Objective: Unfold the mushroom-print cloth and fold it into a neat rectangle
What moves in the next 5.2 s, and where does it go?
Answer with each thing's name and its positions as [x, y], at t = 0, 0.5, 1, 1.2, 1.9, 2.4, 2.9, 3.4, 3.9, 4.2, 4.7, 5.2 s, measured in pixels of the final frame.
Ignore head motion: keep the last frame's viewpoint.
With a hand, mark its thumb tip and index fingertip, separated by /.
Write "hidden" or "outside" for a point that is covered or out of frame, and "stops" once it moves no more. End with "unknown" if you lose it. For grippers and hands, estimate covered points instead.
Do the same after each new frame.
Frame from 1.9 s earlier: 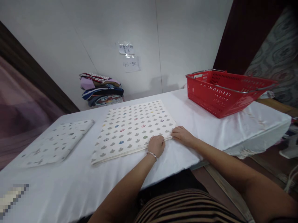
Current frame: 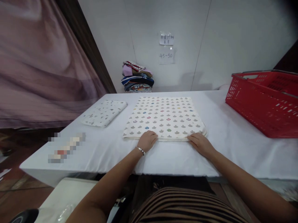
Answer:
left hand: [157, 139]/[158, 138] [157, 138]/[157, 140] [157, 141]/[157, 141] [158, 139]/[158, 140] [156, 137]/[156, 139] [156, 140]/[157, 139] [153, 136]/[155, 137] [152, 138]/[157, 138] [152, 138]/[158, 136] [152, 138]/[158, 136] [154, 139]/[156, 139] [129, 136]/[132, 136]
right hand: [190, 141]/[187, 139] [190, 141]/[187, 139] [190, 141]/[187, 139] [190, 141]/[187, 139] [190, 141]/[187, 139] [190, 141]/[188, 139] [192, 137]/[188, 136] [192, 139]/[188, 140] [183, 139]/[179, 138] [162, 138]/[161, 137] stops

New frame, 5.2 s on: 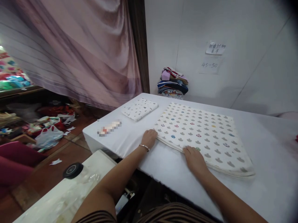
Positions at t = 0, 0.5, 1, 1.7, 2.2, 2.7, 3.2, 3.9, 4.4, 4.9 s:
cream mushroom-print cloth: [197, 129] [197, 129] [197, 129] [197, 131] [197, 131] [196, 131] [196, 130] [191, 128] stops
left hand: [155, 136]/[157, 137] [147, 136]/[150, 131] [149, 136]/[150, 134] [145, 137]/[146, 136] [155, 123]/[153, 126] [158, 120]/[155, 123] [163, 116]/[162, 113] [171, 122]/[171, 117] [178, 153]/[186, 147] [177, 151]/[183, 146]
right hand: [189, 154]/[183, 150] [189, 155]/[183, 151] [189, 155]/[183, 150] [187, 156]/[180, 151] [187, 155]/[180, 150] [187, 156]/[179, 150] [182, 156]/[179, 151] [180, 154]/[179, 151] [193, 158]/[191, 154] [241, 177]/[234, 165]

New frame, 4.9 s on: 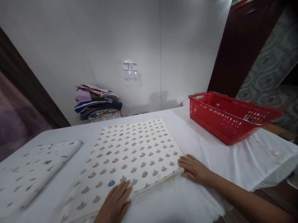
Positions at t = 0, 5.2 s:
cream mushroom-print cloth: [132, 154] [148, 139]
left hand: [128, 203]/[132, 188] [105, 119]/[105, 113]
right hand: [184, 175]/[177, 166] [184, 109]/[183, 106]

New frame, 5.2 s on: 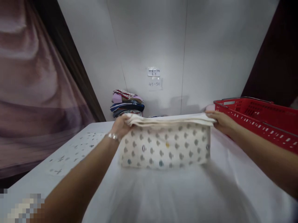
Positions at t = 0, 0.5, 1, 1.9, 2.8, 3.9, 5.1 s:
cream mushroom-print cloth: [166, 141] [166, 92] [164, 147] [165, 151] stops
left hand: [132, 118]/[133, 113] [120, 86]/[126, 81] unknown
right hand: [206, 115]/[206, 111] [223, 74]/[224, 70] [209, 174]/[208, 170] [192, 191]/[187, 188] [185, 182]/[182, 182] [187, 184]/[179, 175] [202, 190]/[199, 191]

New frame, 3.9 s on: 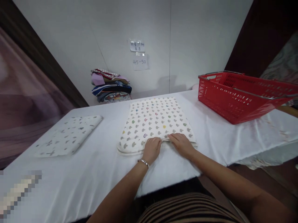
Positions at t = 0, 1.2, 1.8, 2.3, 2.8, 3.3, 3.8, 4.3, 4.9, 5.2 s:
left hand: [160, 142]/[162, 143] [163, 146]/[165, 148] [163, 145]/[165, 147] [165, 145]/[168, 144] [169, 141]/[171, 140] [170, 141]/[172, 140] [170, 141]/[171, 140] [170, 140]/[170, 140] [177, 142]/[181, 143] [181, 141]/[182, 142]
right hand: [173, 141]/[168, 137] [185, 143]/[183, 144] [184, 143]/[183, 145] [184, 142]/[183, 145] [199, 140]/[195, 138] [197, 140]/[195, 139] [201, 142]/[196, 138] [200, 143]/[193, 140] [199, 138]/[193, 136] [198, 138]/[192, 136]

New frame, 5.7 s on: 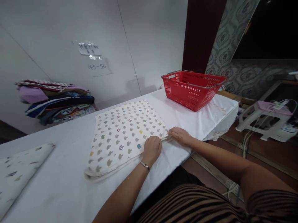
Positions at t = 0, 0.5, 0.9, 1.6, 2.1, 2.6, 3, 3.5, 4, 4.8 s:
left hand: [160, 143]/[160, 144] [159, 145]/[159, 146] [157, 145]/[159, 147] [160, 143]/[163, 142] [160, 144]/[162, 144] [160, 144]/[162, 144] [151, 149]/[154, 147] [152, 148]/[154, 147] [158, 146]/[158, 147] [153, 148]/[154, 147]
right hand: [172, 136]/[167, 136] [172, 136]/[169, 137] [173, 139]/[169, 141] [177, 133]/[176, 134] [178, 135]/[177, 136] [169, 141]/[167, 141] [167, 143]/[166, 143] [163, 142]/[161, 144] stops

